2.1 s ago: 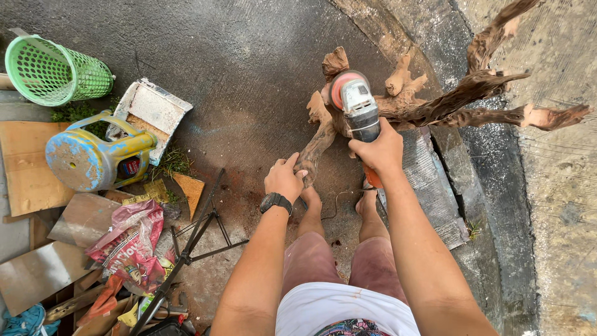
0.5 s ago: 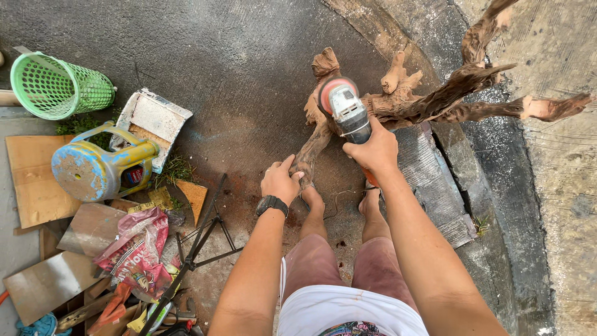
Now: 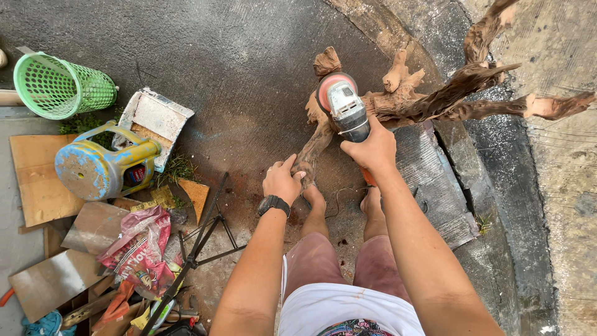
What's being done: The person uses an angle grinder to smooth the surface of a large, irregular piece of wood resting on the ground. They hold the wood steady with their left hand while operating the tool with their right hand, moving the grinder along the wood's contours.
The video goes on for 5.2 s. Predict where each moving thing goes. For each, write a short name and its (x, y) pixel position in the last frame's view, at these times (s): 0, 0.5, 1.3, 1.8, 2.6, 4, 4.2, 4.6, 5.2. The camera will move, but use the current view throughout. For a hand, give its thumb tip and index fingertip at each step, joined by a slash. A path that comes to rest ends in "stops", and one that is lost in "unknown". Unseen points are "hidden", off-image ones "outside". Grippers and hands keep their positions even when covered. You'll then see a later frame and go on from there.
right hand: (346, 150)/(358, 135) (351, 151)/(360, 135) (348, 151)/(359, 136) (350, 152)/(360, 136) (354, 150)/(364, 133) (351, 153)/(363, 133) (355, 151)/(369, 133) (356, 148)/(370, 134) (353, 151)/(364, 135)

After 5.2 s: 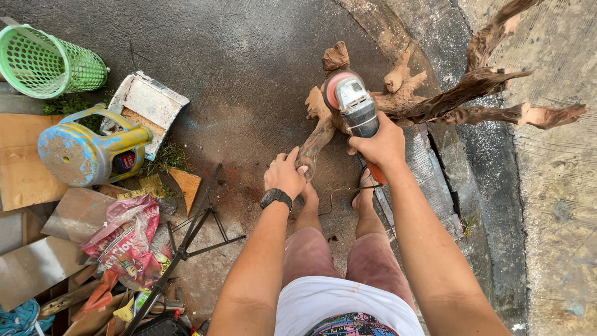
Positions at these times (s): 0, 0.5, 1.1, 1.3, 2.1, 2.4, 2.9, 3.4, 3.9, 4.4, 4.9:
angle grinder: (358, 109) (357, 111) (361, 109) (361, 110) (360, 110) (357, 112) (359, 109) (362, 108) (368, 120) (359, 116) (361, 113)
right hand: (356, 148)/(368, 132) (354, 150)/(366, 132) (356, 149)/(369, 131) (357, 146)/(370, 131) (358, 149)/(368, 131) (356, 150)/(368, 133) (356, 147)/(370, 131) (357, 146)/(371, 132) (360, 157)/(376, 143) (358, 153)/(371, 136) (360, 151)/(370, 132)

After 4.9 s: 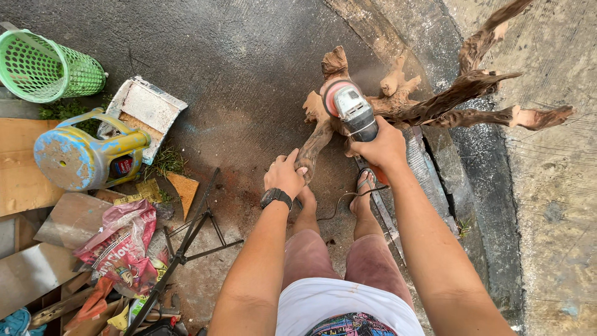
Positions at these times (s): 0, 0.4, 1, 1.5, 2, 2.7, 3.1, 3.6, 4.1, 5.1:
angle grinder: (357, 115) (353, 114) (355, 113) (401, 149) (436, 170) (455, 172) (402, 184) (390, 181) (396, 169) (346, 110)
left hand: (304, 173)/(295, 156) (303, 173)/(294, 156) (303, 172)/(294, 156) (290, 182)/(281, 160) (310, 219)/(297, 204) (333, 256)/(319, 244) (318, 251)/(308, 242) (292, 193)/(285, 172) (287, 192)/(271, 167) (288, 194)/(273, 172)
right hand: (356, 152)/(366, 133) (351, 150)/(363, 134) (353, 148)/(365, 132) (390, 189)/(404, 174) (428, 212)/(438, 195) (454, 209)/(463, 190) (412, 217)/(418, 194) (392, 218)/(404, 203) (389, 203)/(406, 191) (347, 145)/(361, 118)

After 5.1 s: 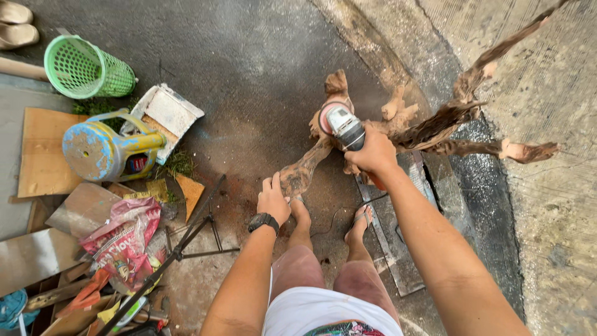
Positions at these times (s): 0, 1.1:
angle grinder: (347, 128) (363, 125)
right hand: (345, 159)/(361, 137) (356, 155)/(373, 141)

